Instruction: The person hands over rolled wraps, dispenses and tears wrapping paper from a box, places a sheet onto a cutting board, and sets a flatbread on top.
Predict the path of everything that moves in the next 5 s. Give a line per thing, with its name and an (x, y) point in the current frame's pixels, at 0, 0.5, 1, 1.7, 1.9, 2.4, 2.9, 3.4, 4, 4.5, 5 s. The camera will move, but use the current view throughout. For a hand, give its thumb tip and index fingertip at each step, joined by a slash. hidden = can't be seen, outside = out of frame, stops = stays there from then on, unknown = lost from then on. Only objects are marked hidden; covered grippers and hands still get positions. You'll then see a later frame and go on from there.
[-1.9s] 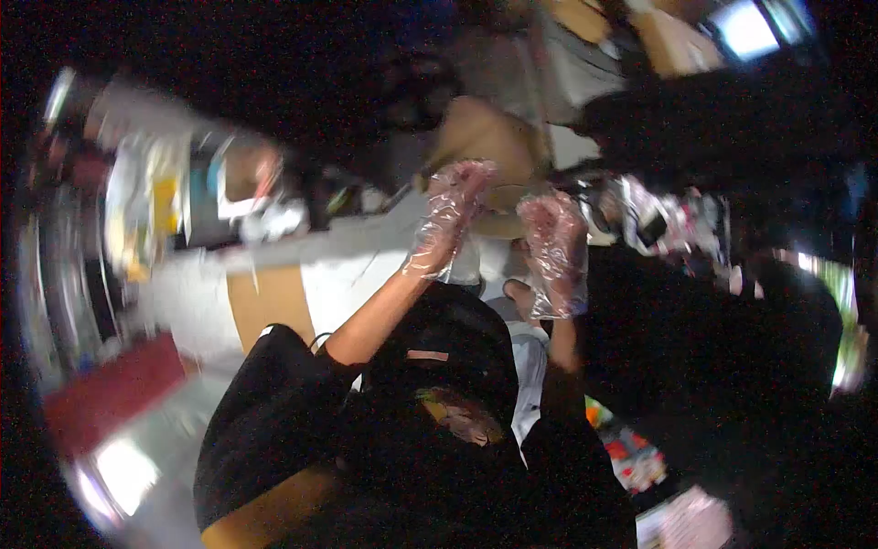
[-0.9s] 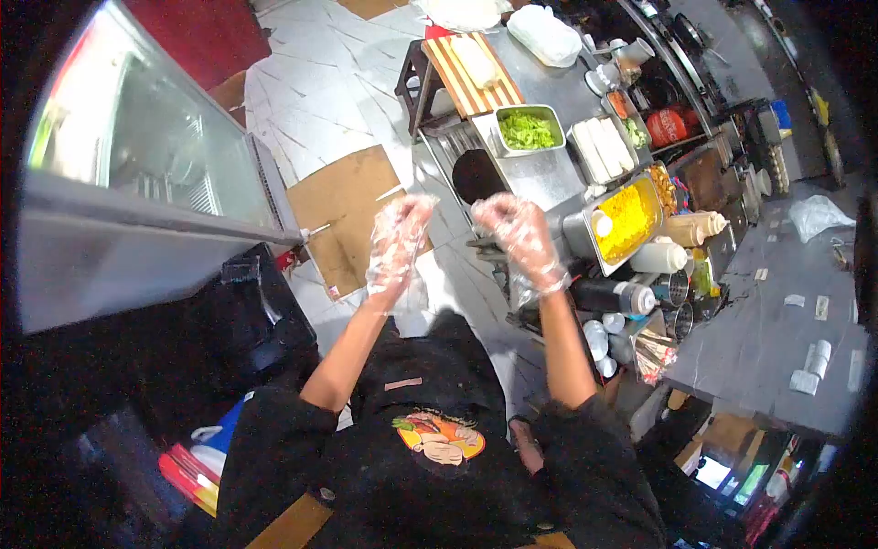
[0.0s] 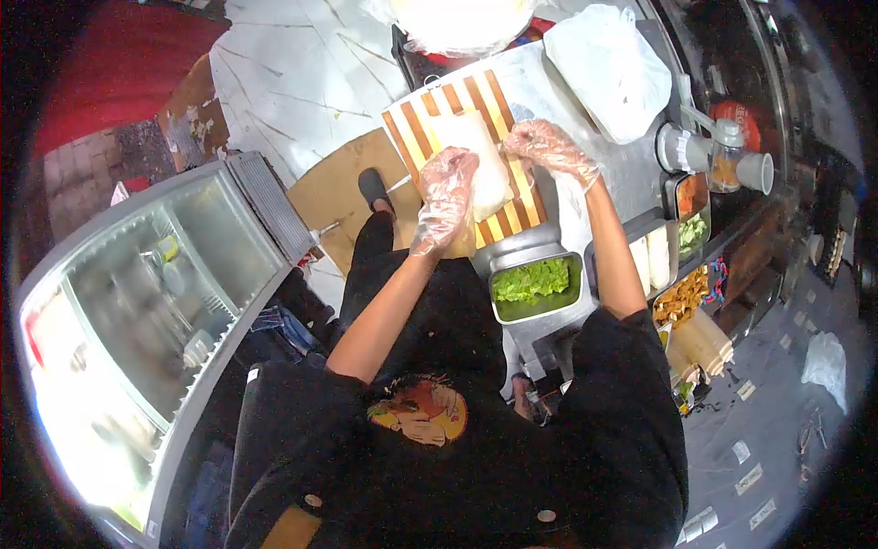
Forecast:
rolled flatbread wrap: (480, 162) (480, 162) (480, 162) (480, 162) (476, 172) (471, 175) (449, 187) (448, 195) (442, 196) (440, 179) (449, 153)
left hand: (476, 159)/(473, 161) (458, 163)/(455, 165) (473, 172)/(471, 170) (487, 169)/(488, 144) (474, 193)/(492, 151) (458, 172)/(492, 134) (433, 179)/(460, 153) (423, 199)/(444, 180) (421, 200)/(435, 170) (414, 186)/(423, 138) (356, 232)/(349, 187)
right hand: (506, 148)/(512, 154) (506, 149)/(504, 153) (507, 137)/(511, 149) (504, 137)/(513, 147) (505, 137)/(513, 146) (502, 139)/(512, 147) (468, 161)/(475, 164) (453, 171)/(460, 174) (449, 189)/(464, 163) (435, 195)/(451, 171) (436, 170)/(468, 145)

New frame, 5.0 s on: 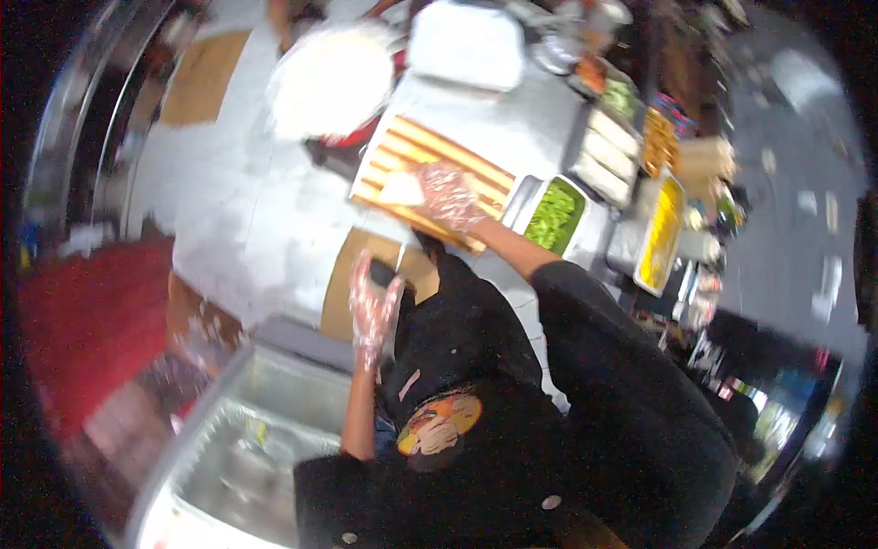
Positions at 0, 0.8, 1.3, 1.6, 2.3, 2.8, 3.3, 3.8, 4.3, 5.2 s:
rolled flatbread wrap: (416, 189) (416, 188) (368, 172) (272, 92) outside outside outside (248, 6) (209, 29) (178, 85)
left hand: (398, 282)/(369, 257) (385, 252)/(391, 240) (355, 158)/(377, 148) (216, 98)/(259, 66) (192, 8)/outside (198, 2)/outside outside (210, 2)/outside (169, 33)/(206, 10) (136, 99)/(172, 64)
right hand: (417, 205)/(423, 172) (421, 208)/(425, 171) (395, 188)/(405, 120) (455, 126)/(476, 88) (392, 119)/(428, 112) (378, 113)/(419, 109) (381, 126)/(414, 117) (372, 132)/(404, 130) (387, 130)/(413, 122) (417, 154)/(433, 136)

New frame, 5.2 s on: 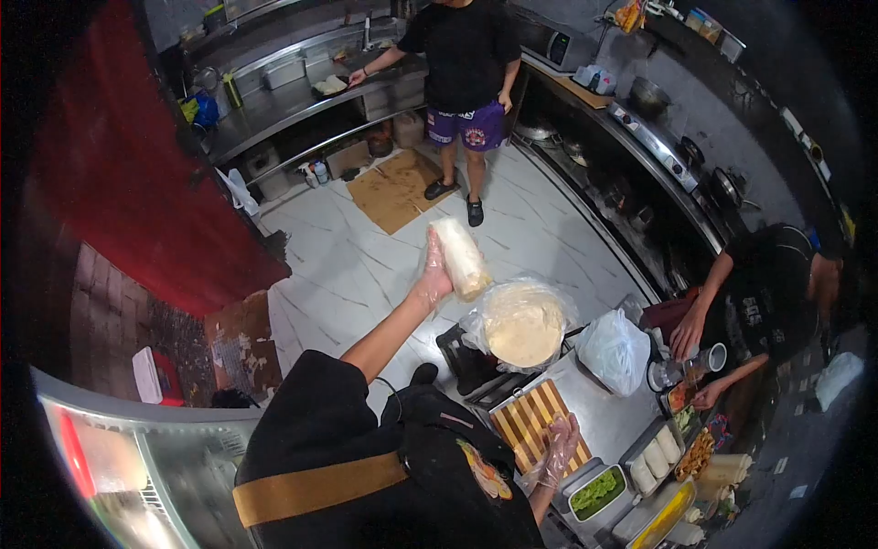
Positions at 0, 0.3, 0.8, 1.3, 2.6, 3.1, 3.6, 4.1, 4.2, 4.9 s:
rolled flatbread wrap: (461, 257) (462, 263) (473, 262) (486, 276) (497, 424) (517, 437) (503, 442) (507, 440) (545, 435) (611, 411)
left hand: (426, 226)/(463, 231) (428, 231)/(465, 237) (443, 229)/(476, 237) (467, 243)/(497, 255) (493, 397)/(509, 404) (513, 411)/(529, 414) (496, 416)/(514, 419) (499, 414)/(516, 413) (541, 407)/(556, 408) (614, 377)/(626, 392)
right hand: (563, 426)/(573, 416) (564, 422)/(574, 414) (560, 423)/(571, 417) (564, 428)/(570, 426) (648, 458)/(666, 458) (650, 449)/(667, 449) (662, 447)/(679, 440) (645, 472)/(658, 468) (650, 472)/(661, 469) (642, 496)/(653, 490)

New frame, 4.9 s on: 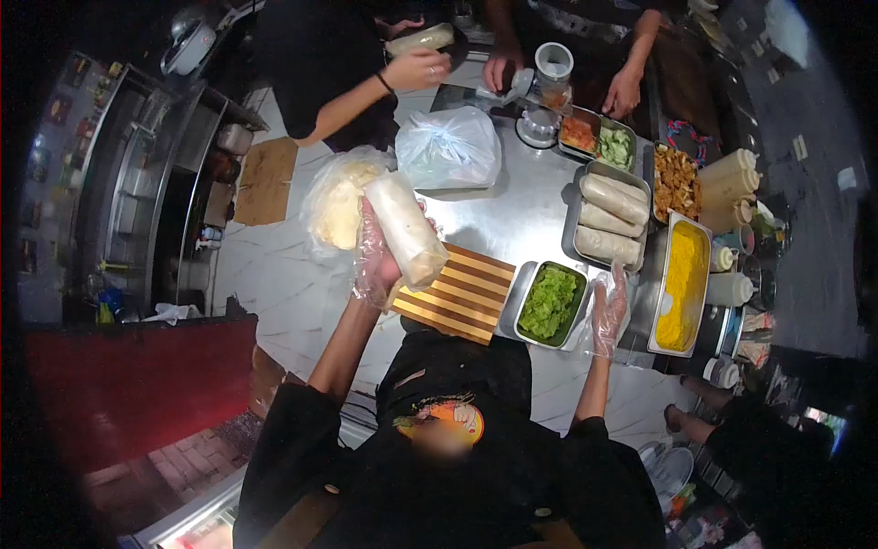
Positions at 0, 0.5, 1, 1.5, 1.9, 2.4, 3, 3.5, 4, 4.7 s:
rolled flatbread wrap: (405, 229) (384, 242) (391, 246) (402, 254) (417, 260) (408, 263) (399, 253) (313, 168) (306, 167) (312, 44)
left hand: (360, 200)/(411, 195) (338, 219)/(387, 210) (346, 221)/(395, 210) (355, 231)/(399, 225) (373, 234)/(411, 231) (364, 234)/(410, 228) (352, 227)/(395, 214) (294, 156)/(302, 151) (299, 152)/(298, 151) (360, 254)/(361, 246)
right hand: (600, 283)/(617, 266) (591, 271)/(605, 252) (594, 280)/(608, 262) (586, 289)/(593, 274) (590, 295)/(598, 279) (592, 289)/(599, 273) (592, 284)/(599, 268) (584, 281)/(591, 267) (606, 236)/(613, 221) (626, 193)/(621, 183)

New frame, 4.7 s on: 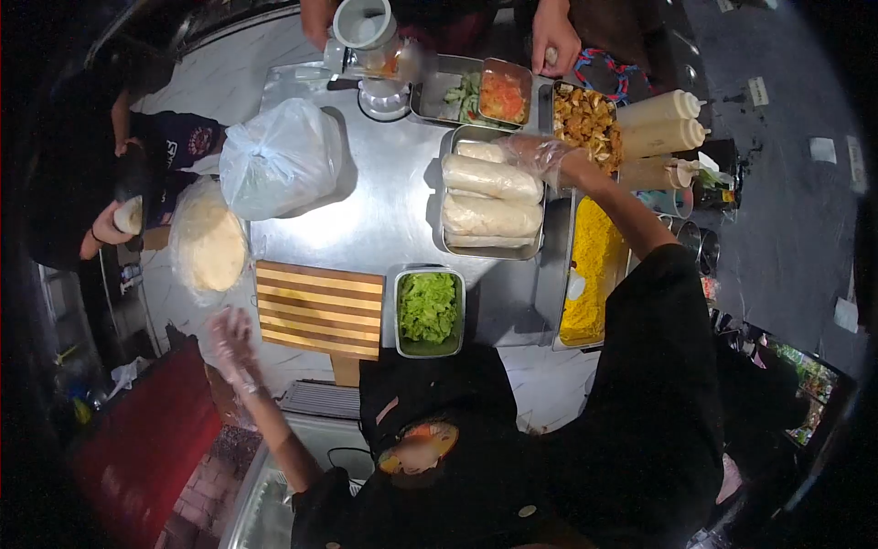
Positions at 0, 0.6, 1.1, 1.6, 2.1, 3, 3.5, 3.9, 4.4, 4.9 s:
rolled flatbread wrap: (491, 152) (488, 153) (494, 154) (555, 137) (407, 247) (144, 402) (101, 326) (82, 272) (46, 191) hidden
left hand: (217, 332)/(220, 312) (472, 194)/(437, 164) (463, 187)/(435, 158) (441, 159)/(417, 138) (320, 320)/(321, 294) (221, 485)/(222, 474) (170, 445)/(171, 436) (124, 389)/(126, 382) (75, 318)/(78, 312) (58, 234)/(62, 230)
right hand: (510, 166)/(503, 150) (501, 166)/(505, 143) (496, 167)/(491, 154) (570, 144)/(557, 127) (435, 251)/(403, 246) (131, 399)/(136, 392) (90, 324)/(98, 315) (72, 269)/(82, 261) unknown

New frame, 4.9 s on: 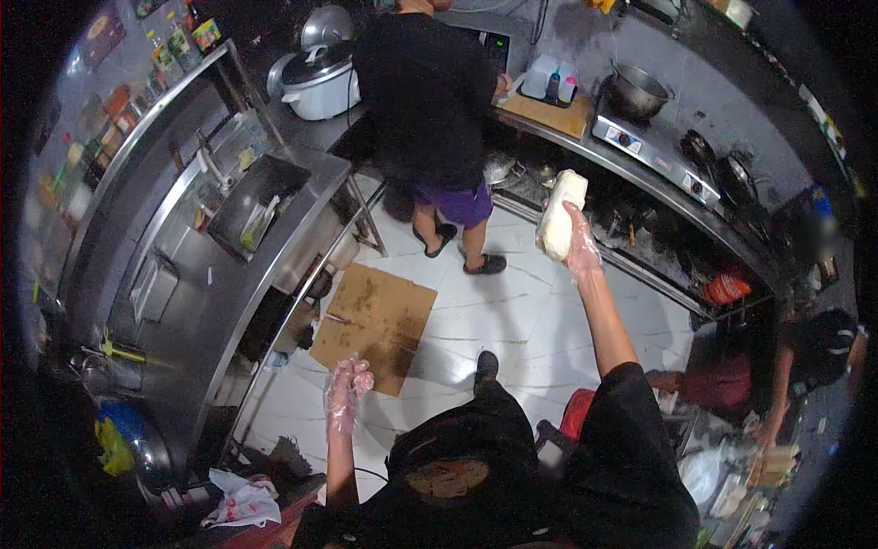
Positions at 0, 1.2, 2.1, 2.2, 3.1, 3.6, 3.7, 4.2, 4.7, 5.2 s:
rolled flatbread wrap: (561, 214) (573, 178) (576, 180) (576, 180) (575, 175) (543, 170) (542, 171) (514, 69) hidden hidden
left hand: (348, 363)/(353, 359) (394, 286)/(398, 286) (402, 275)/(406, 278) (405, 273)/(408, 276) (421, 261)/(423, 266) (410, 271)/(411, 275) (406, 275)/(408, 278) (400, 270)/(406, 273) (438, 249)/(445, 250) (482, 448)/(487, 444)
right hand: (565, 203)/(551, 199) (579, 153)/(567, 154) (584, 156)/(572, 157) (584, 154)/(572, 155) (584, 149)/(572, 152) (566, 148)/(556, 147) (565, 147)/(552, 147) (577, 243)/(560, 240) (478, 509)/(477, 507) (386, 546)/(389, 542)

